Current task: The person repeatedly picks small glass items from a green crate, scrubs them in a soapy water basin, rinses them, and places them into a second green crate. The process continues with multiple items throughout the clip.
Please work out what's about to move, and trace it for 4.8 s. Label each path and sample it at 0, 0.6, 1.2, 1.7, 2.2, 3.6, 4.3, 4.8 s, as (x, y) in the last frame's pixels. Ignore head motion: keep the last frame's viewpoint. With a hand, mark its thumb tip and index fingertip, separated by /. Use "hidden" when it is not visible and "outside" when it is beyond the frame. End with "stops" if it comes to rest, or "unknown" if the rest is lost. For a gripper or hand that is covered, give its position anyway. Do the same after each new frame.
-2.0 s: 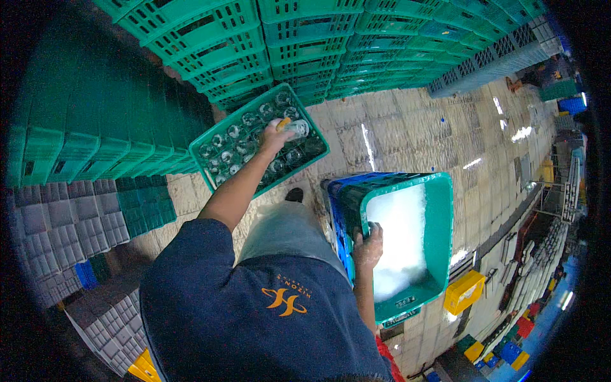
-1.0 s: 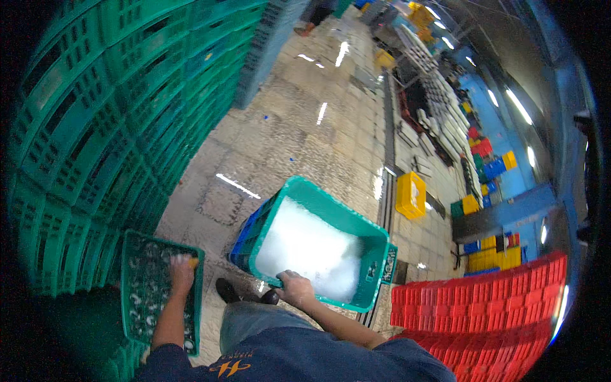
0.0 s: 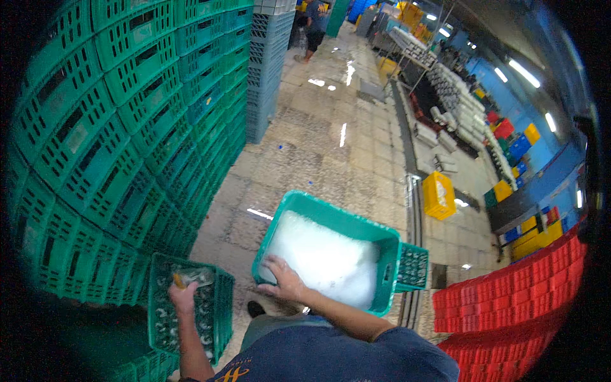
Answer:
yellow and green sponge: (179, 281) (320, 241) (362, 255) (340, 223) hidden hidden (357, 245) (328, 235)
clear drinking glass: (198, 278) (363, 276) (377, 262) (333, 248) (306, 248) (367, 285) (338, 258) (339, 244)
left hand: (197, 285)/(191, 279) (322, 249)/(320, 246) (367, 265)/(364, 255) (345, 243)/(344, 229) (321, 214)/(318, 214) (309, 281)/(307, 279) (353, 244)/(357, 234) (322, 237)/(328, 234)
right hand: (261, 287)/(265, 262) (361, 276)/(364, 255) (390, 249)/(386, 247) (355, 227)/(334, 223) (330, 228)/(310, 225) (378, 271)/(367, 268) (359, 233)/(338, 228) (339, 233)/(351, 229)

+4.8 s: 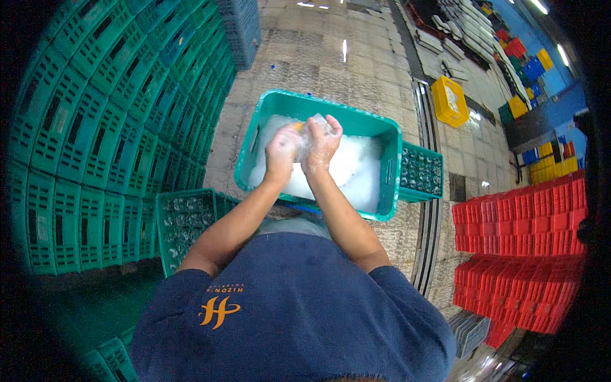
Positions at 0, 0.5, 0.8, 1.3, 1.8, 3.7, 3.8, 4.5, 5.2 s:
yellow and green sponge: (298, 127) (335, 123) (345, 130) (368, 146) hidden (300, 170) (288, 174) (204, 198) (220, 207)
clear drinking glass: (313, 136) (332, 154) (337, 150) (351, 142) (330, 139) (314, 167) (306, 169) (210, 200) (210, 198)
left hand: (290, 129)/(298, 126) (333, 123)/(333, 123) (343, 122)/(336, 119) (362, 153)/(361, 142) (340, 167)/(342, 146) (322, 172)/(302, 163) (308, 176)/(291, 167) (209, 200)/(200, 200) (226, 216)/(225, 215)
right hand: (308, 122)/(327, 118) (349, 126)/(330, 128) (349, 138)/(334, 143) (363, 126)/(356, 128) (341, 110)/(336, 112) (321, 149)/(315, 149) (312, 154)/(308, 149) (278, 196)/(280, 186) (277, 194)/(280, 184)

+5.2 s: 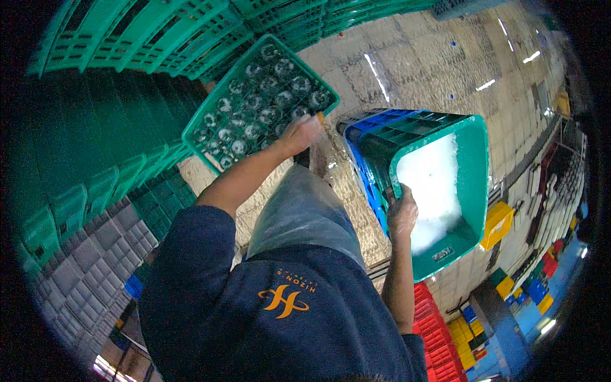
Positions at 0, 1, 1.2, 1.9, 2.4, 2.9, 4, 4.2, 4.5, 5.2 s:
yellow and green sponge: (320, 118) (201, 127) (183, 130) (195, 146) (205, 158) (215, 170) (236, 260) (256, 254) (309, 261) (431, 224)
green crate of glasses: (259, 107) (259, 107) (259, 107) (259, 107) (254, 117) (257, 120) (301, 250) (319, 255) (361, 266) (443, 252)
left hand: (316, 132)/(316, 130) (206, 154)/(206, 154) (188, 127)/(190, 131) (320, 76)/(319, 78) (207, 154)/(207, 154) (206, 166)/(210, 161) (233, 256)/(239, 255) (257, 253)/(259, 249) (312, 262)/(313, 257) (434, 222)/(433, 220)
right hand: (391, 192)/(400, 187) (399, 190)/(407, 184) (398, 196)/(406, 187) (394, 194)/(404, 190) (319, 107)/(324, 91) (302, 73)/(313, 72) (349, 240)/(353, 236) (366, 251)/(369, 248) (397, 265)/(397, 263) (448, 272)/(444, 270)

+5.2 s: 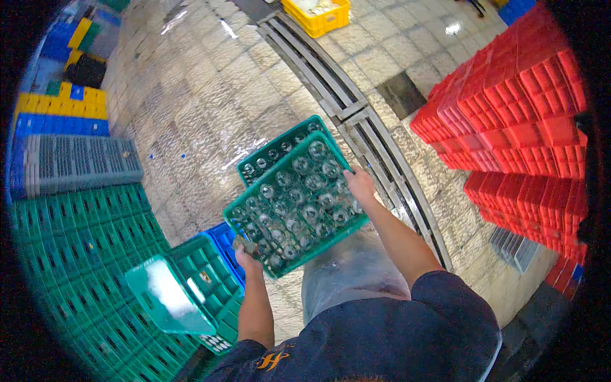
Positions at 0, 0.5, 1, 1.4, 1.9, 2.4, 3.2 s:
yellow and green sponge: (246, 245) (237, 204) (239, 214) (275, 278) (147, 338) (108, 327) hidden
green crate of glasses: (297, 203) (291, 169) (287, 171) (283, 176) (283, 176) (283, 176) hidden
left hand: (241, 245)/(244, 240) (231, 200)/(237, 198) (237, 212)/(238, 210) (271, 279)/(267, 275) (169, 348)/(154, 329) (131, 333)/(113, 325) outside
right hand: (346, 172)/(351, 171) (334, 143)/(336, 145) (337, 148)/(341, 146) (335, 176)/(339, 168) (286, 202)/(287, 199) (195, 295)/(193, 286) (172, 353)/(172, 351)

